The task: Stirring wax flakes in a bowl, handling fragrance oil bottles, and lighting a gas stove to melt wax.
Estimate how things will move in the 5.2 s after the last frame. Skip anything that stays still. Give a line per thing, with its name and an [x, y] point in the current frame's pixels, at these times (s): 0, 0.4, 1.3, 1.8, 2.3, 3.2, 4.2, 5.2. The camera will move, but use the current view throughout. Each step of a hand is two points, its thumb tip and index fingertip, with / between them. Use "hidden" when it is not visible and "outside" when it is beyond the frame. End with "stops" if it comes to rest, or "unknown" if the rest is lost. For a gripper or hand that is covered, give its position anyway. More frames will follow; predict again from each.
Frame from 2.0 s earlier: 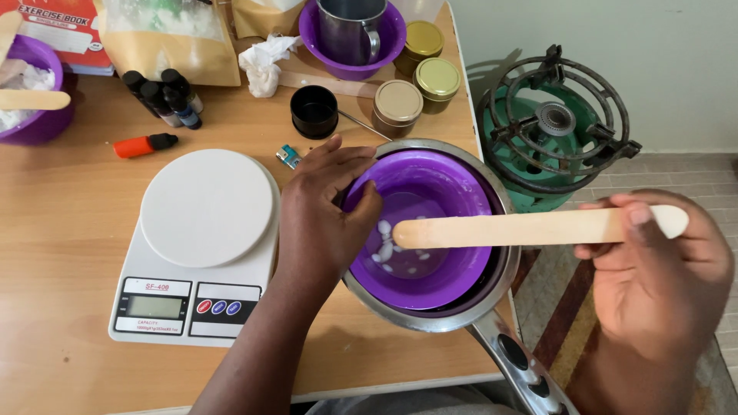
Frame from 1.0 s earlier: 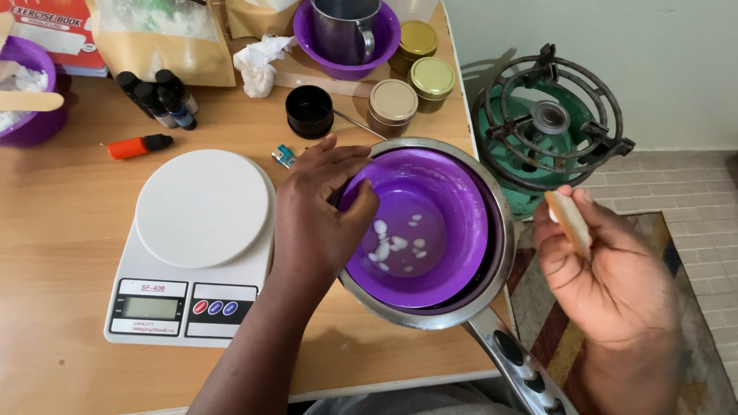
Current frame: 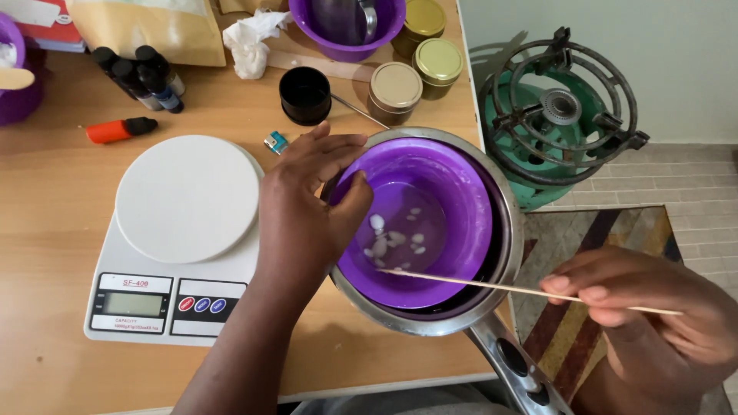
wooden stirring stick: [528, 292] [506, 267] [555, 228] [512, 257] [504, 254] [515, 259] [523, 265] [537, 257]
right hand: [603, 301]/[590, 292] [564, 290]/[557, 269] [698, 265]/[693, 251] [576, 252]/[574, 246] [574, 247]/[567, 239] [597, 247]/[588, 245] [618, 252]/[609, 252] [646, 239]/[631, 234]

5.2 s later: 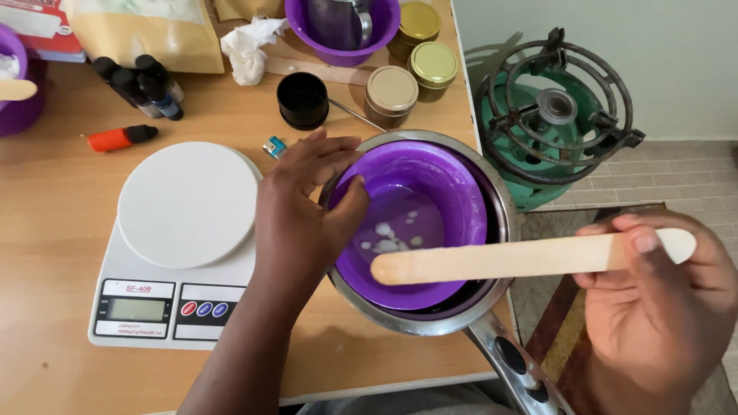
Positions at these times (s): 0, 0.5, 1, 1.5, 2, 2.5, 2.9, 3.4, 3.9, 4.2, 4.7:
wooden stirring stick: [533, 257] [561, 215] [551, 181] [521, 157] [508, 139] [521, 169] [512, 174] [507, 184] [532, 178] [537, 189] [556, 215]
purple bowl of melting wax: [407, 225] [405, 239] [429, 270] stops
crumpled white tissue: [250, 43] [250, 43] [250, 43] [246, 27] [258, 59] [322, 92] [334, 96] [337, 105] [284, 104] [194, 76] [222, 24]
left hand: [357, 184]/[364, 160] [364, 181]/[363, 157] [284, 121]/[283, 99] [200, 31]/[206, 51] [238, 88]/[249, 84] [312, 145]/[313, 133] [323, 154]/[323, 143] [331, 161]/[332, 158] [275, 148]/[279, 148] [173, 106]/[173, 86] [218, 51]/[195, 8]
right hand: [638, 238]/[624, 233] [693, 213]/[674, 203] [685, 184]/[677, 178] [644, 155]/[629, 151] [641, 155]/[623, 143] [671, 209]/[658, 189] [647, 210]/[635, 188] [638, 214]/[623, 194] [657, 200]/[643, 192] [656, 210]/[646, 203] [679, 231]/[662, 219]

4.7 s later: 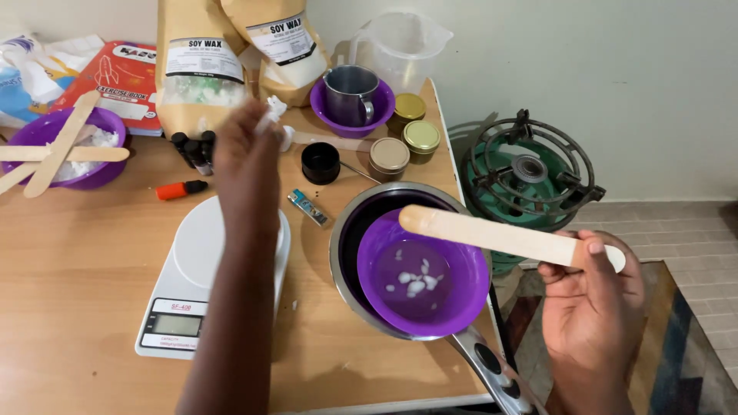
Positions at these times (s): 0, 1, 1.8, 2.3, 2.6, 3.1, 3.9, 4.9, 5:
wooden stirring stick: [512, 240] [463, 266] [468, 259] [491, 260] [486, 257] [496, 177] [499, 232] [490, 236] [487, 239]
blue lighter: [307, 207] [317, 216] [298, 191] [263, 180] [261, 182] [355, 262] [569, 333] [623, 249] [613, 247]
left hand: [275, 130]/[264, 106] [297, 224]/[320, 209] [305, 193]/[303, 182] [277, 183]/[269, 175] [268, 181]/[264, 186] [342, 255]/[352, 212] [524, 236]/[561, 242] [504, 231]/[540, 233] [501, 234]/[536, 234]
right hand: [594, 245]/[587, 240] [546, 256]/[536, 244] [550, 264]/[548, 255] [577, 266]/[579, 256] [570, 261]/[572, 253] [557, 249]/[568, 239] [518, 281]/[514, 230] [509, 214]/[524, 205] [507, 210]/[524, 228]

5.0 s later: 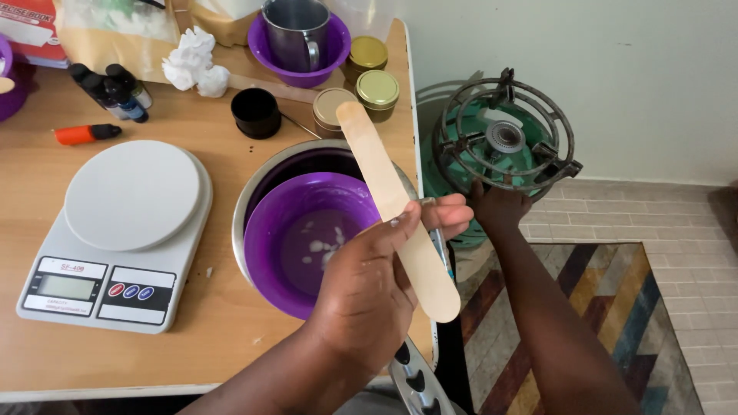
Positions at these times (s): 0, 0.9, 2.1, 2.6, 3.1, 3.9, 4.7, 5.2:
wooden stirring stick: [398, 212] [404, 222] [390, 236] [380, 238] [360, 256] [348, 264] [350, 270] [191, 274]
blue lighter: [439, 243] [443, 203] hidden [601, 202] [399, 143] stops
left hand: [414, 207]/[456, 210] [423, 222]/[471, 226] [413, 241]/[465, 243] [399, 244]/[454, 243] [378, 258]/[435, 257] [366, 264]/[420, 265] [365, 270]/[423, 270] [203, 284]/[228, 323]
right hand: [475, 180]/[492, 202] [466, 209]/[425, 221] [537, 113]/[555, 125] [600, 213]/[583, 201] [461, 167]/[450, 174] [485, 176]/[513, 178] [484, 181]/[503, 194] [484, 267]/[446, 292]

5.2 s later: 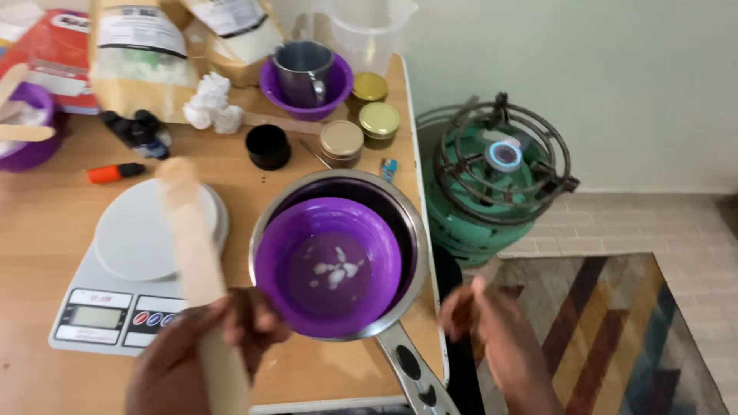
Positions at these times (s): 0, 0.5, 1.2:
wooden stirring stick: [208, 294] [192, 314] [199, 328]
purple bowl of melting wax: [329, 266] [328, 269] [378, 251]
steel saucepan: [338, 254] [341, 258] [385, 244]
left hand: [217, 303]/[240, 338] [210, 334]/[221, 369] [219, 353]/[233, 385]
right hand: [478, 283]/[444, 308] outside/[368, 400] [485, 393]/[450, 366]

